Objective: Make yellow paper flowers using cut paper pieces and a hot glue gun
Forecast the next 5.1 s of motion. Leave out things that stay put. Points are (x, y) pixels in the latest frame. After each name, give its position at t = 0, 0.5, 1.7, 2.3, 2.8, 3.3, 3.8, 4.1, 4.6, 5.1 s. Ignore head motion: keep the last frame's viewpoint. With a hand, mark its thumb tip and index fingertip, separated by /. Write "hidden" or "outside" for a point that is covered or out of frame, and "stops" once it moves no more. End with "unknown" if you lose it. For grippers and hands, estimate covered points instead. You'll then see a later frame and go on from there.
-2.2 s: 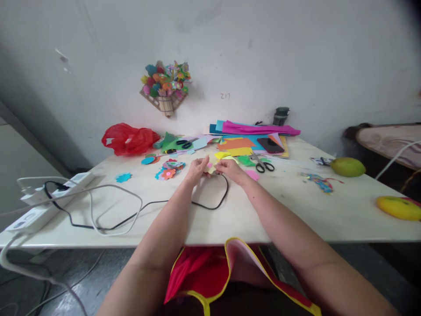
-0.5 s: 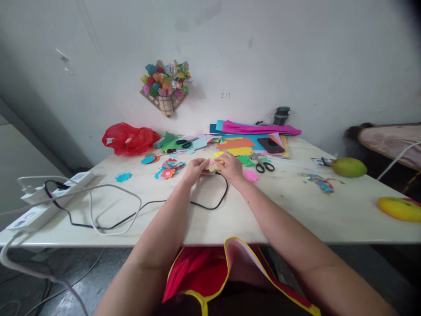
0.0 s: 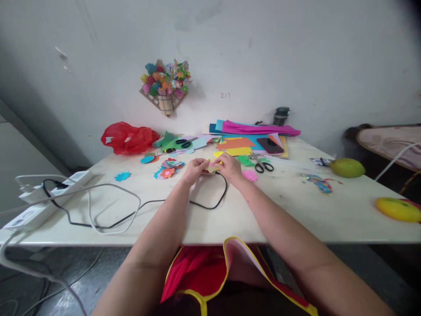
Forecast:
pale yellow paper flower with pink center: (212, 166) (212, 166) (210, 164) (206, 164) (203, 162) stops
left hand: (210, 161)/(209, 166) (210, 161)/(209, 167) (210, 160)/(208, 166) (207, 158)/(204, 164) (201, 156)/(201, 163) (205, 158)/(204, 164) (201, 156)/(203, 163) (204, 157)/(203, 164) (203, 157)/(201, 163) (206, 160)/(204, 164)
right hand: (216, 163)/(215, 164) (217, 164)/(215, 165) (215, 161)/(217, 166) (208, 161)/(213, 165) stops

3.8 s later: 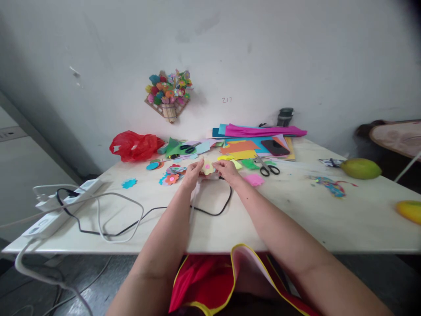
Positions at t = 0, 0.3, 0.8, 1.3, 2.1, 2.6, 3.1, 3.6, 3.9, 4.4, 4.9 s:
pale yellow paper flower with pink center: (209, 168) (208, 168) (208, 168) (207, 166) (176, 156) stops
left hand: (205, 161)/(207, 168) (207, 163)/(206, 169) (207, 163)/(205, 168) (209, 165)/(208, 169) (174, 156)/(175, 163) (174, 158)/(173, 164) (205, 160)/(204, 166) (211, 164)/(207, 169) (214, 165)/(210, 170) (214, 163)/(213, 171) (218, 169)/(212, 171)
right hand: (212, 164)/(214, 168) (211, 165)/(214, 169) (212, 165)/(214, 168) (213, 164)/(214, 168) (219, 159)/(222, 169) (212, 164)/(217, 168) (215, 159)/(214, 166) (218, 158)/(224, 163) (233, 147)/(236, 159) (234, 158)/(238, 163) (231, 159)/(235, 161)

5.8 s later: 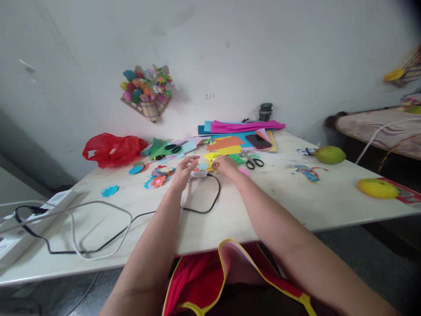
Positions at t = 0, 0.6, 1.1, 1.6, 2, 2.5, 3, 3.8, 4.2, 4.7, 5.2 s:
yellow paper flower cutout: (212, 169) (210, 166) (209, 166) (208, 158) (200, 162) (200, 163) (199, 162) (200, 163) (201, 162) (199, 162) (193, 161)
right hand: (214, 167)/(212, 168) (212, 168)/(212, 169) (214, 163)/(213, 164) (215, 156)/(213, 158) (207, 161)/(207, 163) (207, 161)/(206, 163) (204, 167)/(203, 168) (206, 166)/(205, 168) (207, 164)/(206, 166) (203, 162)/(207, 165) (211, 157)/(214, 161)

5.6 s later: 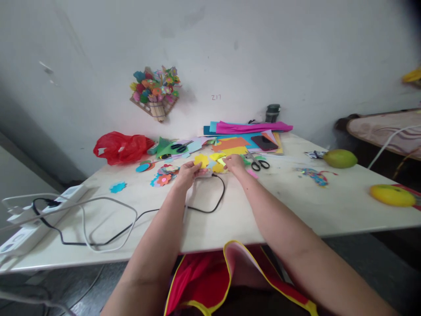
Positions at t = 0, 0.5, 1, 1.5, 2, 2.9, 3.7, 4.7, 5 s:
yellow paper flower cutout: (201, 161) (207, 162) (222, 166) (224, 171) stops
green paper cutouts: (246, 162) (246, 162) (246, 162) (246, 162) (246, 162) (246, 162) (251, 150) (219, 156) (211, 164)
left hand: (203, 164)/(202, 163) (207, 166)/(205, 164) (203, 161)/(200, 166) (206, 165)/(200, 168) (207, 163)/(205, 167) (204, 161)/(202, 166) (204, 162)/(200, 166) (209, 167)/(206, 160) (209, 166)/(207, 174)
right hand: (223, 160)/(223, 162) (211, 158)/(215, 163) (226, 162)/(228, 164) (241, 152)/(241, 154) unknown

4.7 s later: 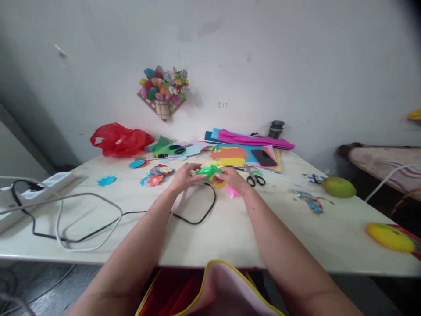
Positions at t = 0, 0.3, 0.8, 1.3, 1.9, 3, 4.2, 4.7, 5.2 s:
green paper cutouts: (209, 172) (205, 178) (207, 175) (206, 179) (206, 183) (209, 176) (208, 174) (209, 175) (206, 171)
left hand: (203, 175)/(202, 168) (203, 174)/(199, 182) (206, 175)/(201, 178) (206, 171)/(204, 173) (206, 175)/(206, 176) (212, 178)/(210, 176) (205, 176)/(208, 170) (208, 177)/(211, 174) (207, 173)/(206, 170)
right hand: (216, 175)/(215, 179) (211, 176)/(211, 181) (211, 172)/(213, 174) (209, 175)/(213, 179) (209, 173)/(216, 178) (213, 173)/(212, 172) (214, 172)/(211, 171) (217, 174)/(213, 173) (222, 164)/(221, 163)

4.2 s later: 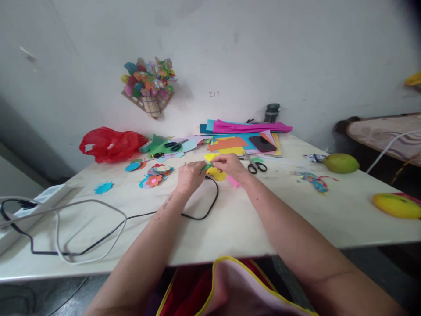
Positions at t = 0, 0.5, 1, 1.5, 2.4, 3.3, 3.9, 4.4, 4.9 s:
left hand: (204, 170)/(206, 164) (207, 171)/(210, 167) (206, 166)/(205, 164) (204, 164)/(202, 163) (207, 163)/(205, 163) (210, 166)/(206, 159) (199, 158)/(197, 156) (196, 161)/(195, 160) (196, 163)/(197, 163)
right hand: (213, 164)/(210, 164) (217, 166)/(213, 166) (220, 155)/(220, 154) (219, 155)/(222, 158) (218, 155)/(219, 158) (215, 163)/(217, 167) unknown

